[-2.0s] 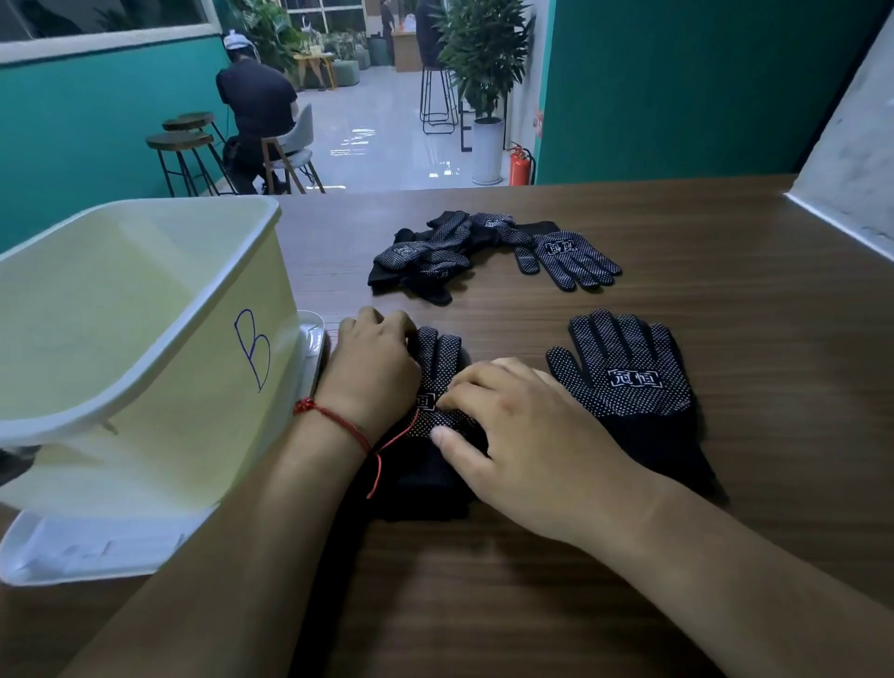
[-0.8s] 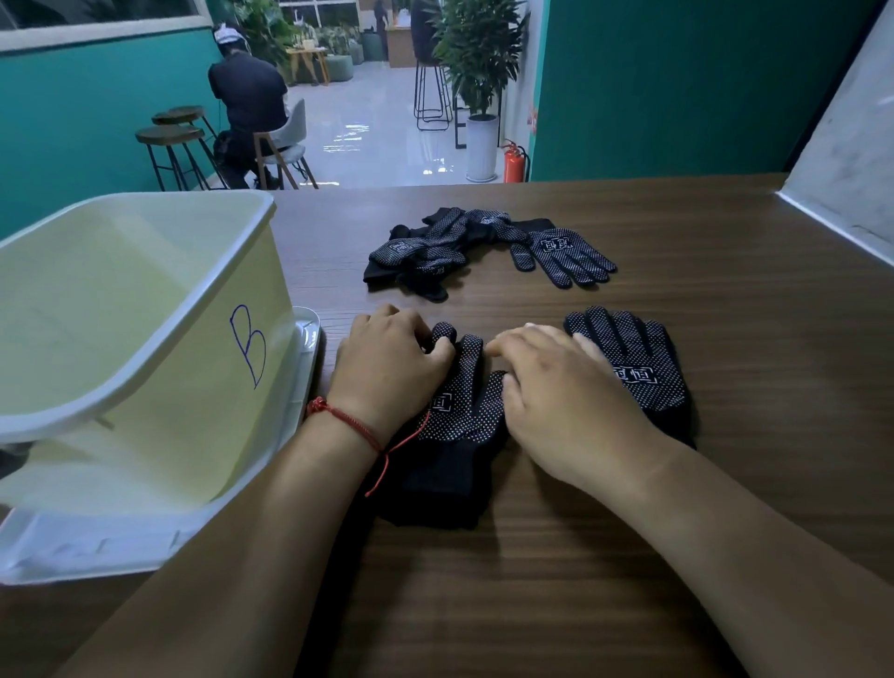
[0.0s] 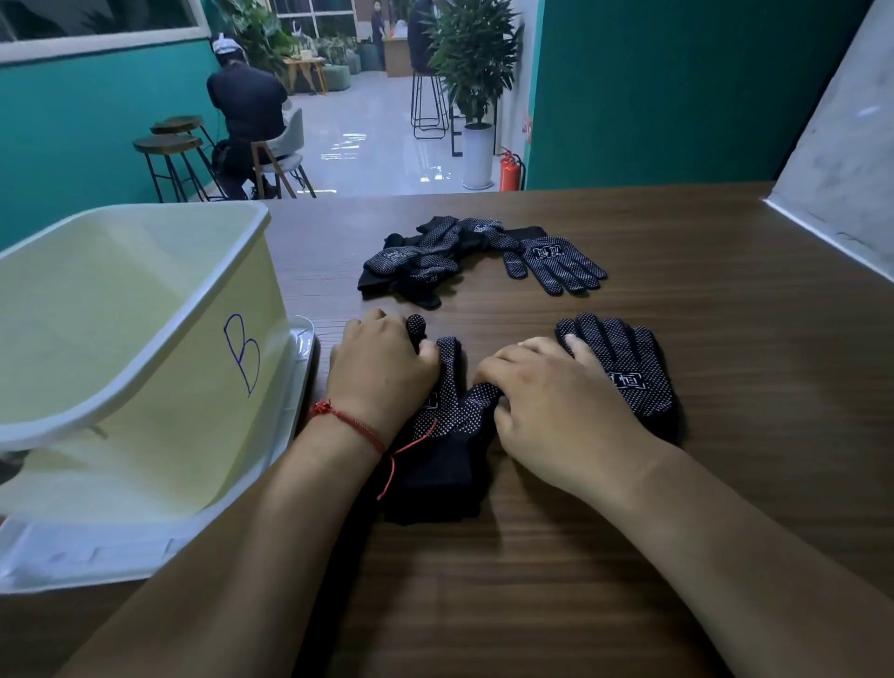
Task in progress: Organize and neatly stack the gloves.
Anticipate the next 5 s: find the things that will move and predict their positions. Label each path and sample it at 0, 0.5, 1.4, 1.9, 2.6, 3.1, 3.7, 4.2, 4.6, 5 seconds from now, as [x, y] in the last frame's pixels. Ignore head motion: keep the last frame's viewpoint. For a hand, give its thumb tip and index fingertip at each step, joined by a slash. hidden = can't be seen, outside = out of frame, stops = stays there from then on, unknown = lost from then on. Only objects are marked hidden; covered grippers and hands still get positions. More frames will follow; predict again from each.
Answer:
black dotted work glove: [439, 422] [437, 420] [432, 419] [423, 413] [434, 415] [452, 438] stops
black dotted work glove: [548, 256] [548, 256] [548, 256] [548, 256] [548, 256] [548, 256] [554, 262] [545, 265] [493, 242] [394, 289]
left hand: [422, 340]/[402, 350] [432, 343]/[412, 341] [424, 358]/[410, 359] [426, 348]/[413, 298] [416, 330]/[411, 318] [485, 372]/[451, 318] [481, 366]/[447, 315] [477, 359]/[451, 318] [407, 275]/[451, 297] [358, 243]/[461, 282]
right hand: [497, 398]/[474, 379] [502, 394]/[473, 365] [504, 394]/[478, 367] [504, 392]/[480, 361] [476, 379]/[480, 372] [535, 291]/[544, 285] [536, 279]/[543, 263] [542, 282]/[558, 283] [503, 196]/[500, 194] [448, 284]/[434, 281]

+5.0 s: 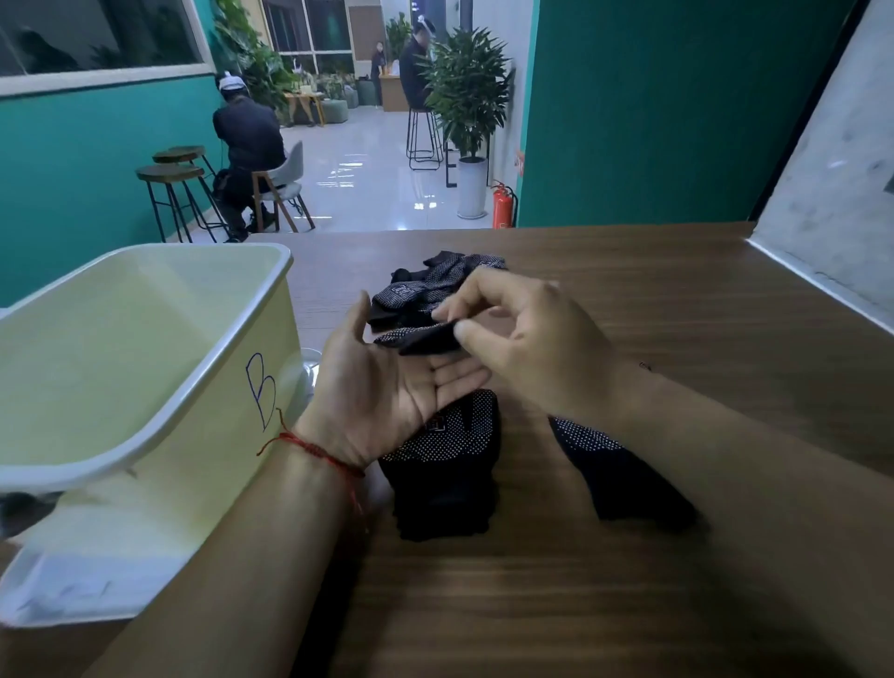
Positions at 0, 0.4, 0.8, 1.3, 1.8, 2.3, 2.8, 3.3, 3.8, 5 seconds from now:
black dotted work glove: [423, 337] [420, 385] [431, 411] [433, 426] [437, 436] [442, 434] [475, 444] stops
black dotted work glove: [401, 296] [401, 296] [401, 296] [401, 296] [401, 296] [401, 296] [401, 296] [401, 296] [403, 296] [459, 330]
left hand: [379, 286]/[472, 321] [375, 295]/[457, 336] [375, 304]/[454, 351] [369, 297]/[419, 333] [367, 323]/[383, 311] [423, 371]/[443, 361] [476, 402]/[455, 363] [483, 397]/[455, 349] [390, 353]/[370, 340] [443, 295]/[451, 296]
right hand: [465, 326]/[453, 324] [448, 437]/[445, 430] [458, 462]/[456, 453] [455, 481]/[450, 470] [448, 468]/[452, 464] [445, 481]/[451, 474] [469, 439]/[468, 453] [508, 394]/[503, 396] [433, 320]/[410, 311] [504, 261]/[493, 353]

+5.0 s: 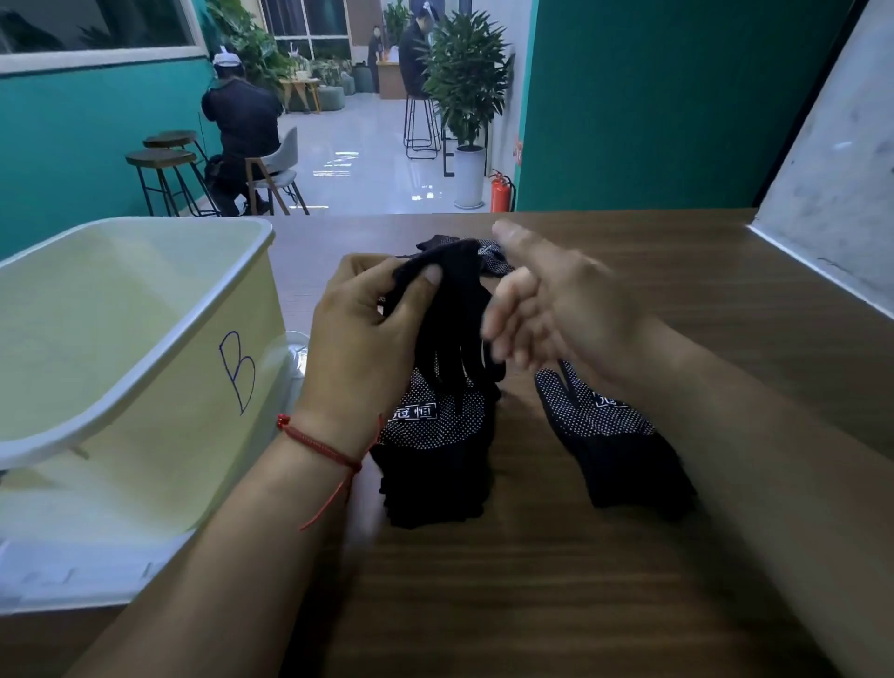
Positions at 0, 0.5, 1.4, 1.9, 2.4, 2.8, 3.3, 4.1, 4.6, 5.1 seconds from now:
black dotted work glove: [450, 310] [483, 287] [656, 370] [640, 387] [648, 397] [653, 401] [639, 427] stops
black dotted work glove: hidden hidden [432, 290] [432, 290] [432, 290] [432, 290] [432, 290] [445, 293] [523, 294] [566, 335]
left hand: [431, 271]/[439, 271] [472, 302]/[480, 295] [665, 441]/[662, 425] [646, 452]/[637, 443] [647, 464]/[633, 456] [690, 475]/[629, 464] [471, 336]/[461, 360] [428, 262]/[433, 269] [486, 285]/[499, 287] [520, 316]/[540, 325]
right hand: [496, 233]/[484, 331] [534, 218]/[428, 280] [677, 259]/[563, 326] [661, 270]/[568, 329] [675, 257]/[618, 270] [636, 292]/[626, 264] [547, 389]/[556, 332] [549, 386]/[557, 335] [597, 309]/[599, 316] [579, 305]/[563, 336]

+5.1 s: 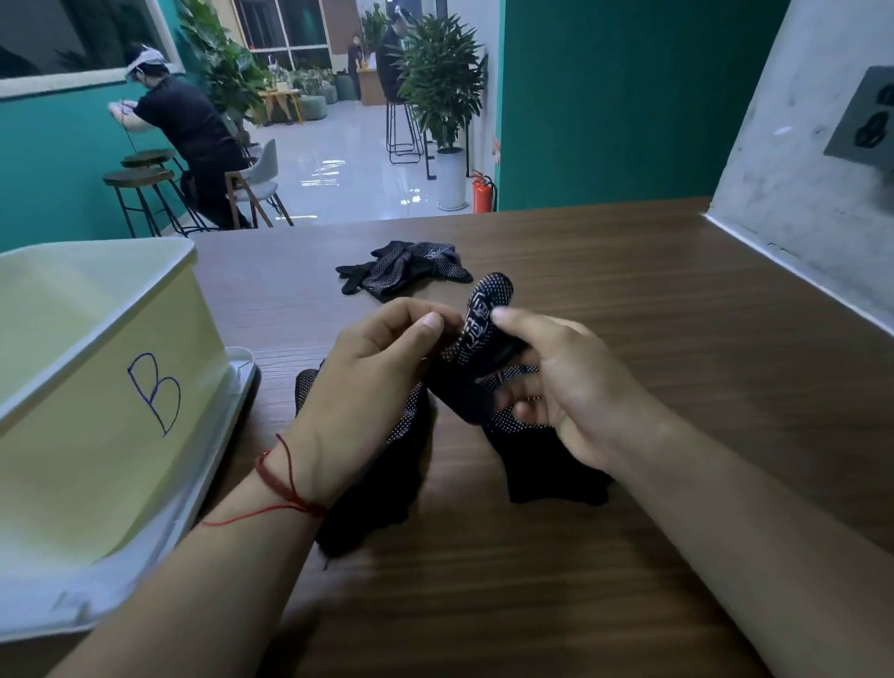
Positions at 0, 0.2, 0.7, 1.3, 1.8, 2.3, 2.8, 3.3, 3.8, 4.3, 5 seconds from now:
black dotted work glove: [478, 338] [475, 313] [501, 277] [518, 323] [544, 336] [555, 381] [555, 396] [554, 403] [531, 410] [520, 414] [513, 424]
left hand: [433, 322]/[456, 329] [410, 318]/[430, 309] [382, 278]/[443, 352] [446, 222]/[534, 267] [470, 223]/[543, 269] [499, 262]/[547, 323] [532, 271]/[509, 287] [471, 380]/[489, 355] [484, 394]/[495, 358] [488, 376]/[485, 372] [473, 388]/[484, 371]
right hand: [493, 307]/[481, 339] [502, 293]/[482, 317] [548, 257]/[495, 259] [539, 340]/[523, 370] [561, 370]/[569, 396] [565, 402]/[590, 434] [570, 429]/[614, 443] [570, 377]/[625, 390] [514, 388]/[540, 393] [516, 389]/[533, 396] [502, 438]/[496, 363]

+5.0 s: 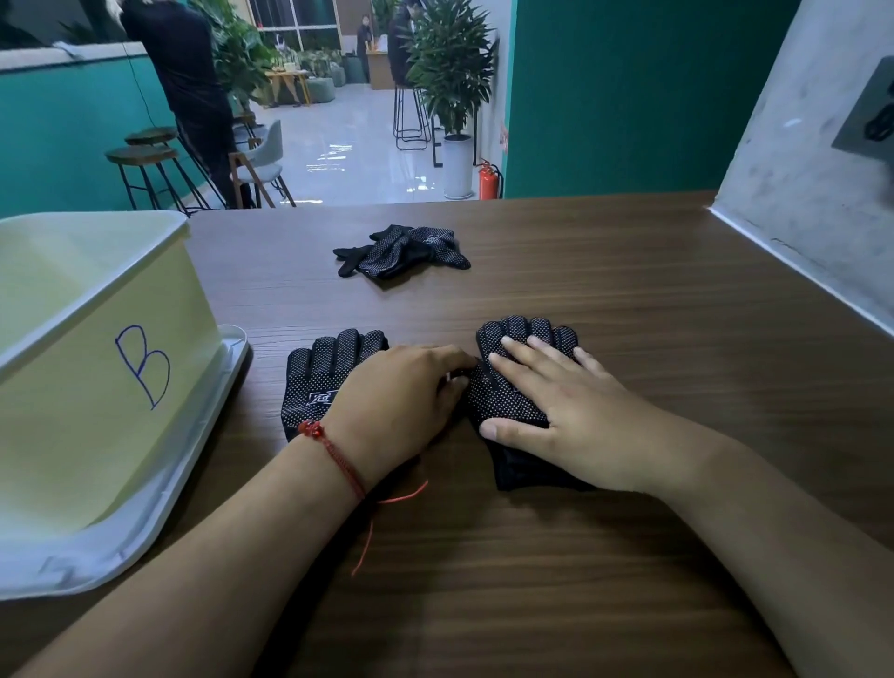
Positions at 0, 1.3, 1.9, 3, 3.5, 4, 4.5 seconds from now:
black dotted work glove: [387, 252] [387, 252] [375, 243] [429, 276] [532, 322] [542, 345] [541, 363]
left hand: [463, 372]/[475, 356] [312, 323]/[332, 305] [307, 312]/[326, 300] [401, 270]/[405, 297] [517, 376]/[534, 351] [533, 416]/[541, 397] [530, 427]/[535, 425]
right hand: [487, 421]/[488, 349] [410, 301]/[396, 275] [383, 239]/[385, 235] [465, 255]/[396, 332] [591, 227]/[478, 290] [586, 246]/[492, 295] [583, 248]/[495, 303]

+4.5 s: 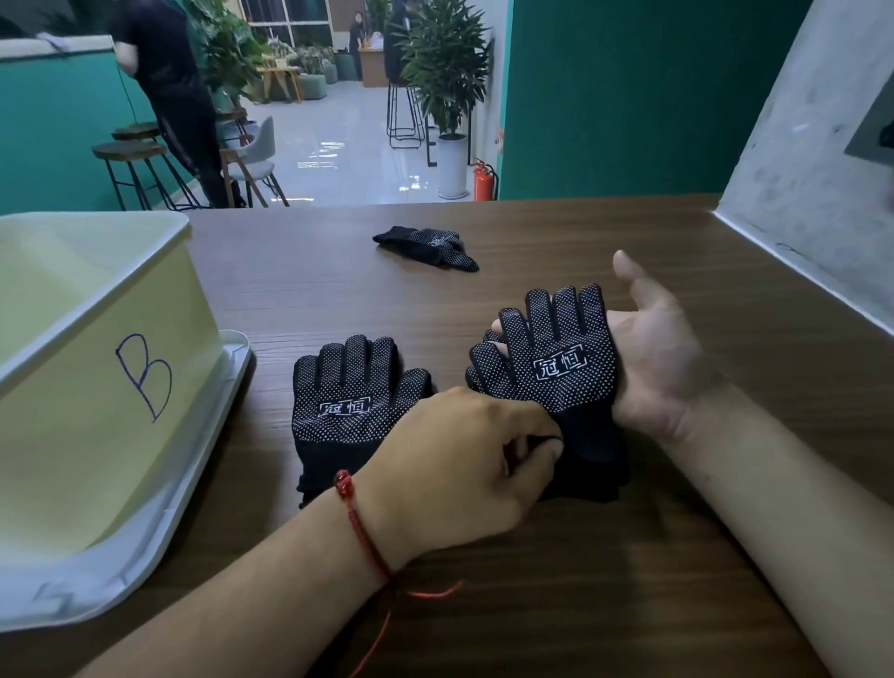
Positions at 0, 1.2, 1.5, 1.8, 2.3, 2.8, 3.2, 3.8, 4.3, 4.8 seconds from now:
black dotted work glove: [562, 372] [552, 388] [541, 396] [532, 395] stops
black dotted work glove: [429, 246] [429, 246] [429, 246] [429, 246] [429, 246] [429, 246] [429, 246] [415, 309] [412, 292] [350, 262]
left hand: [557, 441]/[560, 438] [564, 448]/[566, 441] [563, 431]/[515, 460] [560, 449]/[539, 461] [555, 452]/[536, 461] [428, 315]/[412, 351] [355, 301]/[351, 334] [315, 294]/[325, 325] [318, 292]/[338, 316] [295, 252]/[387, 295]
right hand: [605, 254]/[511, 309] [602, 243]/[563, 236] [505, 348]/[500, 311] [514, 367]/[525, 318] [513, 358]/[563, 314] [503, 355]/[529, 314] [409, 297]/[414, 266] [397, 279]/[403, 278] [425, 324]/[419, 318] [354, 222]/[346, 230]

